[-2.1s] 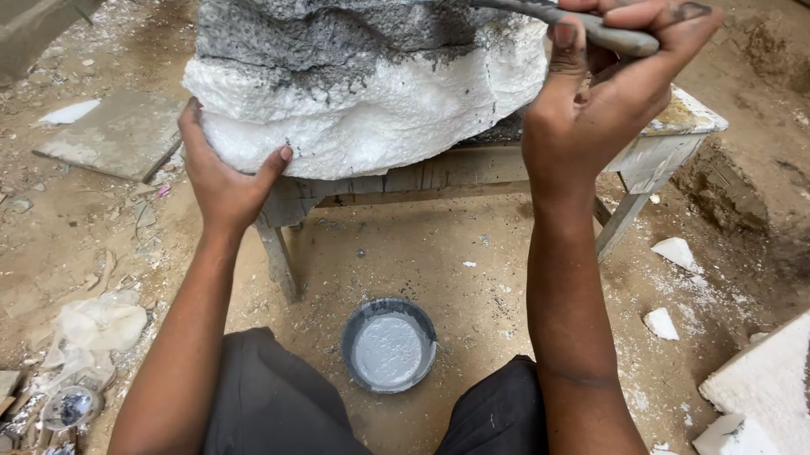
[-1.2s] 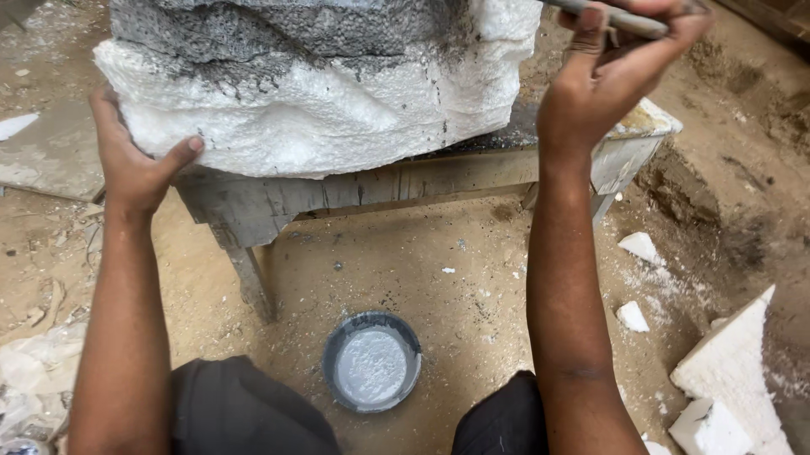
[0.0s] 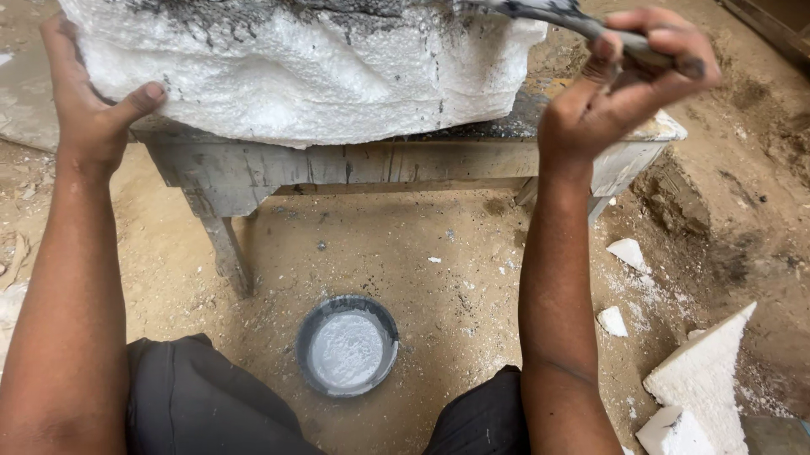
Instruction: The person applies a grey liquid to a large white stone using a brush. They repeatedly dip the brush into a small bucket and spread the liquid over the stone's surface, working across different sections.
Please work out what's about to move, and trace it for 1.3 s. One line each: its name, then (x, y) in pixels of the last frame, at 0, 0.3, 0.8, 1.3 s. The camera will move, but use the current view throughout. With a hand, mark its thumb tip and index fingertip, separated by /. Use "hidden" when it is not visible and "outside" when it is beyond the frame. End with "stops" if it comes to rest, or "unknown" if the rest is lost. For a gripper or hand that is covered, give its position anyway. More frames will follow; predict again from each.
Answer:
large white foam stone, partly painted grey: (301, 53) (290, 55) (284, 47) (280, 50)
wide grey paintbrush: (563, 18) (561, 17) (534, 7) (525, 38)
left hand: (168, 99)/(80, 14) (149, 103)/(57, 10) (134, 101)/(28, 12) (136, 98)/(26, 9)
right hand: (610, 32)/(648, 38) (596, 21)/(628, 25) (577, 13)/(603, 20) (555, 30)/(583, 38)

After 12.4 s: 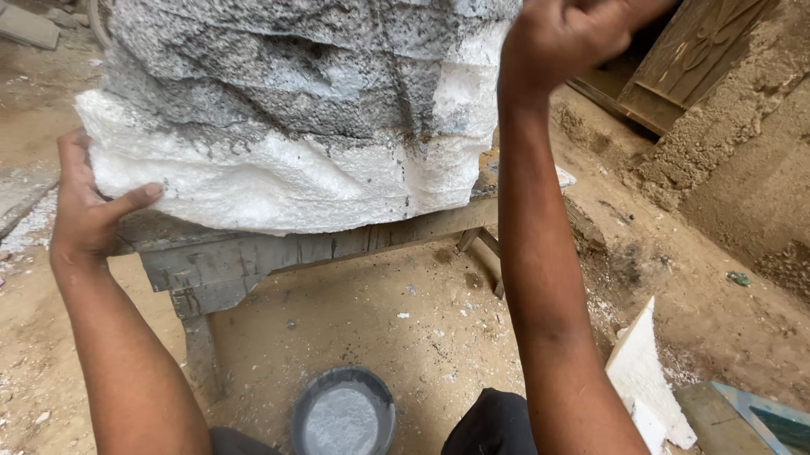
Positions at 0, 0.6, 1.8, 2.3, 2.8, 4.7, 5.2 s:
large white foam stone, partly painted grey: (304, 101) (295, 109) (307, 131) (367, 150) (330, 130) (346, 126) hidden
wide grey paintbrush: hidden hidden (600, 122) (612, 119) (627, 115) hidden (528, 227)
left hand: (162, 191)/(104, 132) (161, 195)/(107, 140) (87, 138)/(34, 46) (270, 194)/(255, 151) (328, 189)/(391, 164) (354, 198)/(390, 179) unknown
right hand: outside outside (625, 168)/(646, 170) unknown

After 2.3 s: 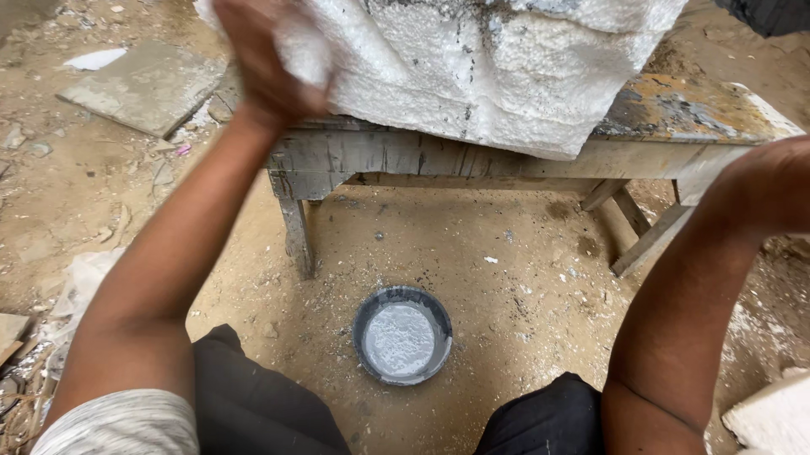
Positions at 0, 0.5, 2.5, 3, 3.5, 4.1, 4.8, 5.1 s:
large white foam stone, partly painted grey: (475, 57) (436, 27) (458, 26) hidden hidden outside (540, 56) (536, 53)
wide grey paintbrush: outside outside hidden (649, 176) (481, 319) (490, 336) stops
left hand: (369, 96)/(358, 45) (425, 98)/(495, 75) (452, 114)/(494, 95) unknown

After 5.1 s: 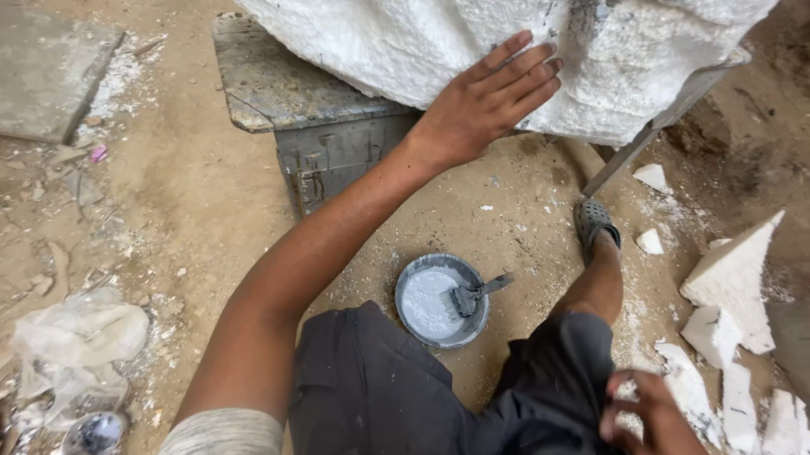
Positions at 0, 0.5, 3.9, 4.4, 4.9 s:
large white foam stone, partly painted grey: (519, 44) (506, 67) hidden (575, 84) outside
wide grey paintbrush: (477, 293) (477, 293) (492, 244) (559, 219) outside
right hand: (592, 417)/(599, 415) (743, 210)/(751, 204) (505, 230)/(510, 243) (598, 183)/(579, 194) outside

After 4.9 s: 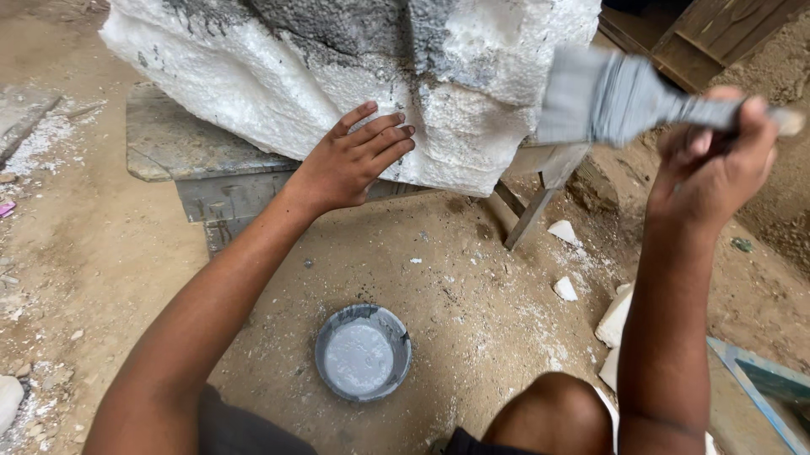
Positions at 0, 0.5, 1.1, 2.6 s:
large white foam stone, partly painted grey: (361, 63) (354, 53) (349, 65) (346, 54)
wide grey paintbrush: (658, 104) outside outside (684, 6)
left hand: (371, 160)/(408, 142) (372, 168)/(408, 151) (372, 173)/(408, 155) (355, 174)/(395, 160)
right hand: (760, 109)/(714, 122) outside outside (678, 8)/(676, 4)

